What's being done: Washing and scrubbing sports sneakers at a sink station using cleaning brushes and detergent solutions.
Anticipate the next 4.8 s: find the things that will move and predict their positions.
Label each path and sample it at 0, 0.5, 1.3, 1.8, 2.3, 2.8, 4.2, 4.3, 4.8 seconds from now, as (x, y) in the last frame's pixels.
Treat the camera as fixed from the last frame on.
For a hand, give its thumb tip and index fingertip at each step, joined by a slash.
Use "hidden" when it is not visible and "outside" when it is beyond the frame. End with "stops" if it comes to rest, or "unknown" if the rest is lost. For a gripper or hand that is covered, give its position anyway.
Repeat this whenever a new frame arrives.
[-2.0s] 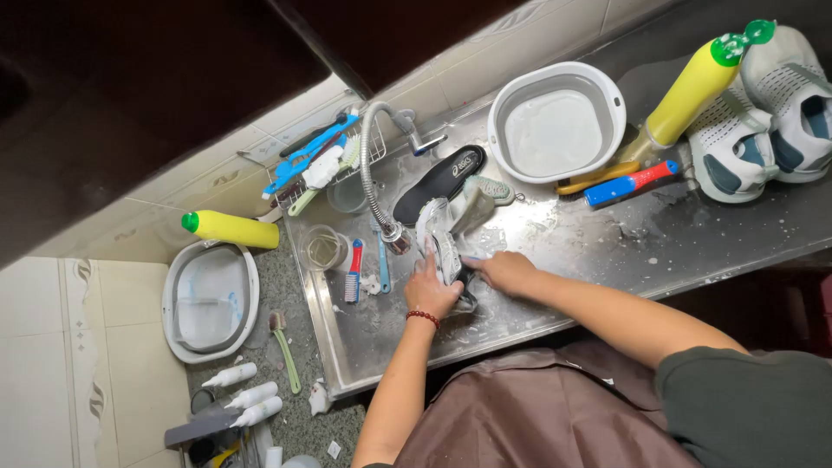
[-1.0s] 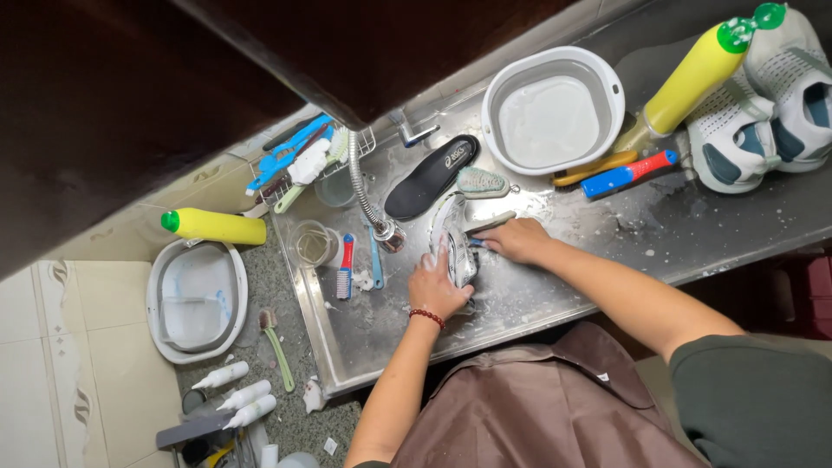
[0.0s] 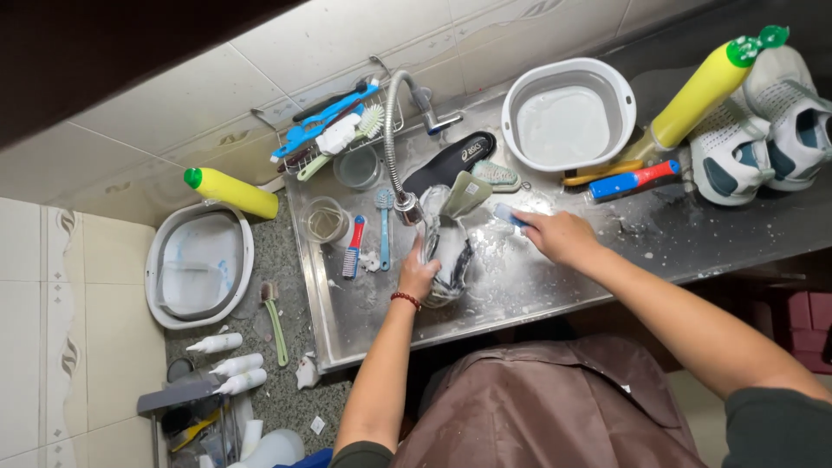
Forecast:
white and grey sneaker with green tongue: (446, 244) (485, 250) (509, 229) (499, 223) (496, 222) (491, 222) stops
red and blue long-handled brush with white bristles: (512, 217) (519, 246) (542, 248) (523, 251) (506, 254) (491, 256) (488, 257) (501, 249) (527, 235)
left hand: (437, 262)/(420, 232) (470, 267)/(474, 267) (464, 238)/(490, 200) (468, 257)/(476, 207) (469, 262)/(473, 210) (470, 264)/(471, 208) (477, 266)/(473, 212) (478, 269)/(473, 212) (479, 243)/(466, 208)
right hand: (524, 234)/(512, 217) (497, 269)/(519, 271) (546, 265)/(559, 255) (504, 261)/(512, 260) (507, 261)/(513, 259) (500, 267)/(497, 255) (497, 258)/(497, 258) (506, 250)/(508, 250) (530, 240)/(528, 229)

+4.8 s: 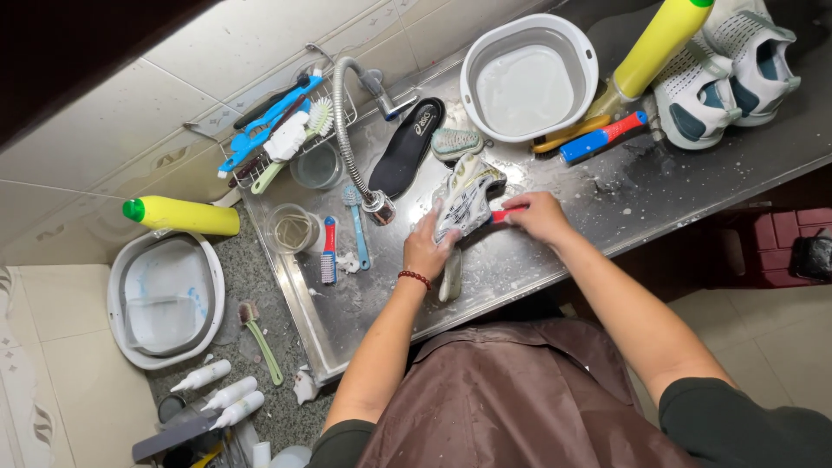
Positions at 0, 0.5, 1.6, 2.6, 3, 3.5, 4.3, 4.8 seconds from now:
white and grey sneaker with green tongue: (465, 202) (469, 199) (454, 205) (449, 202) (445, 201) (448, 206) (414, 269) (400, 270)
red and blue long-handled brush with white bristles: (504, 214) hidden (453, 254) (445, 231) (433, 238) (448, 260) (465, 285) (424, 300)
left hand: (457, 231)/(438, 197) (440, 220)/(434, 210) (435, 221)/(428, 205) (435, 221)/(427, 204) (432, 222)/(424, 206) (430, 223)/(424, 211) (401, 251)/(396, 246) (371, 249)/(355, 244)
right hand: (508, 219)/(505, 208) (480, 219)/(479, 212) (475, 253)/(471, 243) (477, 234)/(477, 224) (473, 240)/(473, 230) (480, 224)/(481, 219) (542, 247)/(544, 234) (534, 247)/(536, 232)

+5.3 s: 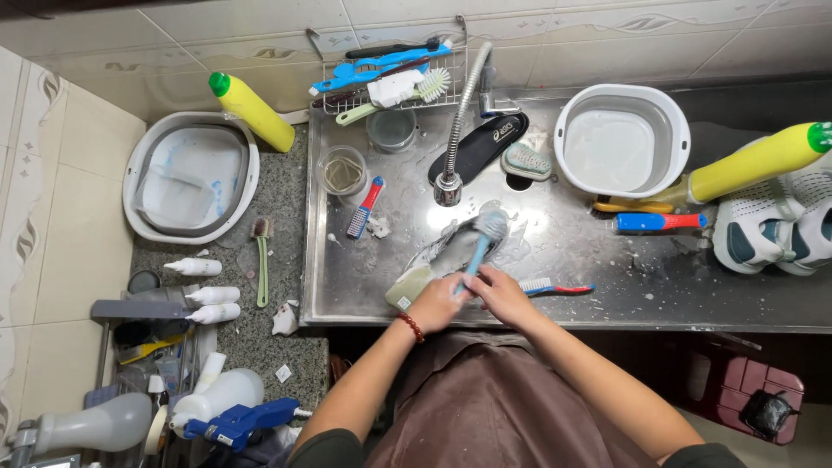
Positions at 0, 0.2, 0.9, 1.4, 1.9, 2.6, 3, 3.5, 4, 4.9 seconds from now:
white and grey sneaker with green tongue: (446, 257) (446, 257) (462, 238) (458, 234) (453, 220) (464, 265) (459, 276) (442, 270) (443, 267) (455, 269)
light blue round-head brush: (478, 250) (507, 229) (492, 255) (466, 264) (448, 222) (455, 264) (462, 274) (447, 271) (458, 266) hidden
left hand: (470, 291)/(466, 285) (495, 289)/(483, 269) (465, 268)/(448, 238) (452, 256)/(438, 233) (463, 249)/(444, 225) (418, 223)/(431, 213) (426, 250)/(423, 233) (417, 234)/(432, 228) (406, 245)/(417, 228) (423, 248)/(432, 240)
right hand: (468, 279)/(467, 272) (500, 260)/(496, 268) (518, 279)/(511, 264) (480, 271)/(482, 269) (452, 243)/(458, 241) (480, 275)/(467, 261) (484, 285)/(473, 270) (461, 278)/(453, 263) (480, 278)/(469, 265) (475, 290)/(473, 275)

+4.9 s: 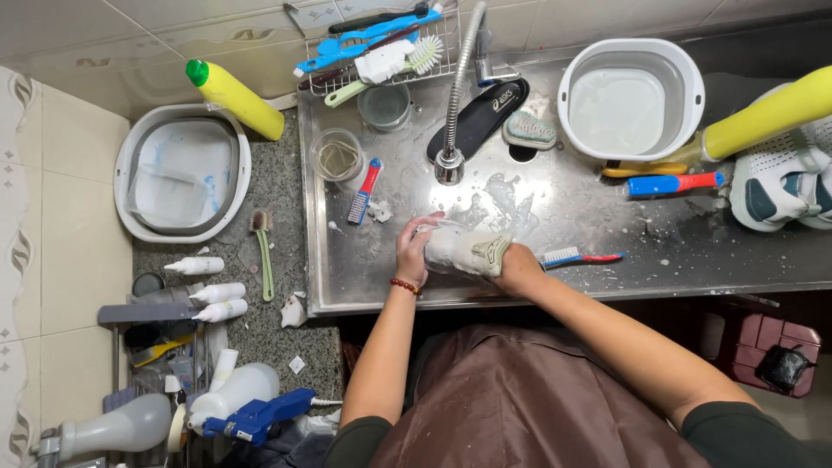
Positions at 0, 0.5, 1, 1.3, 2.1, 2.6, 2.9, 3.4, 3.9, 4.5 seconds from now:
white and grey sneaker with green tongue: (463, 252) (463, 254) (466, 260) (465, 257) (457, 256) (486, 238) (506, 231) (531, 225) (518, 232) (525, 232)
light blue round-head brush: hidden hidden hidden hidden (495, 271) (513, 240) (525, 217) (555, 213) (545, 191) (543, 197)
left hand: (428, 233)/(436, 224) (420, 230)/(429, 229) (427, 231)/(432, 229) (430, 228)/(433, 227) (415, 225)/(416, 222) (437, 245)/(433, 238) (477, 254)/(480, 231) (491, 240)/(504, 238) (520, 187)/(545, 168) (518, 185)/(538, 166)
right hand: (485, 271)/(481, 256) (479, 277)/(485, 262) (505, 285)/(504, 278) (500, 279)/(503, 273) (513, 284)/(508, 275) (513, 249)/(511, 247) (538, 259)/(538, 249) (543, 254)/(549, 239) (537, 230)/(538, 231) (532, 236)/(532, 231)

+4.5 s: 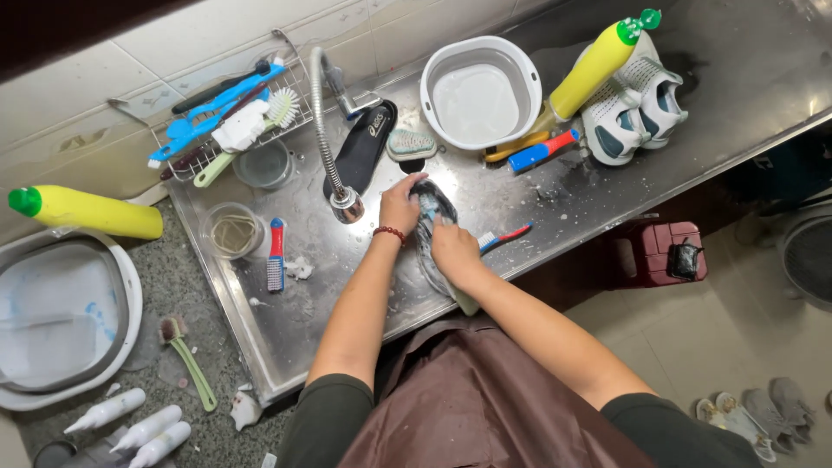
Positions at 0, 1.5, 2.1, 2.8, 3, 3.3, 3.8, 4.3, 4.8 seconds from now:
white and grey sneaker with green tongue: (437, 241) (393, 269) (346, 274) (352, 213) (373, 214) (391, 226) (405, 223) (413, 212) (382, 225)
light blue round-head brush: (432, 212) (449, 222) (306, 244) stops
chrome faucet lever: (365, 108) (365, 108) (330, 112) (322, 113) stops
left hand: (414, 199)/(424, 177) (331, 267)/(316, 247) (318, 326)/(295, 324) (318, 258)/(339, 263) (337, 254)/(354, 258) (345, 238)/(348, 230) (336, 214)/(352, 205) (355, 214)/(360, 205) (317, 228)/(319, 221)
right hand: (445, 241)/(444, 236) (462, 235)/(460, 213) (332, 102)/(332, 104) (382, 175)/(371, 158) (391, 190)/(385, 181) (424, 200)/(424, 201) (452, 185)/(445, 186) (474, 186)/(451, 190) (442, 193)/(418, 197)

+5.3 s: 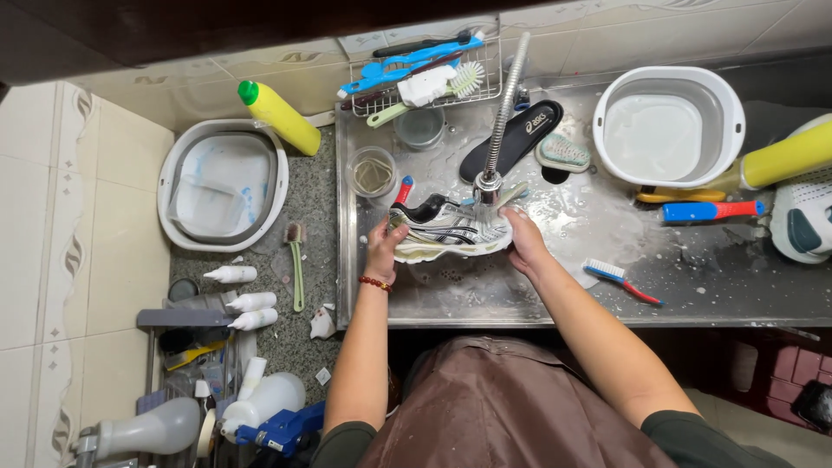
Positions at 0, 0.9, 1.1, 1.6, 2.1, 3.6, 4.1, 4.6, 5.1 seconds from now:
white and grey sneaker with green tongue: (450, 230) (434, 267) (437, 273) (434, 271) (430, 269) (502, 218) (496, 198) (479, 181) (465, 171)
left hand: (404, 226)/(408, 213) (409, 284)/(395, 243) (413, 290)/(400, 249) (414, 293)/(398, 251) (398, 286)/(381, 251) (477, 224)/(474, 216) (479, 227)/(468, 194) (461, 229)/(457, 190) (451, 228)/(442, 190)
right hand: (504, 209)/(496, 206) (480, 220)/(474, 202) (482, 203)/(468, 203) (479, 188)/(461, 193) (475, 197)/(465, 200) (543, 183)/(542, 171) (504, 223)/(506, 231) (472, 220)/(464, 230) (473, 216)/(473, 217)

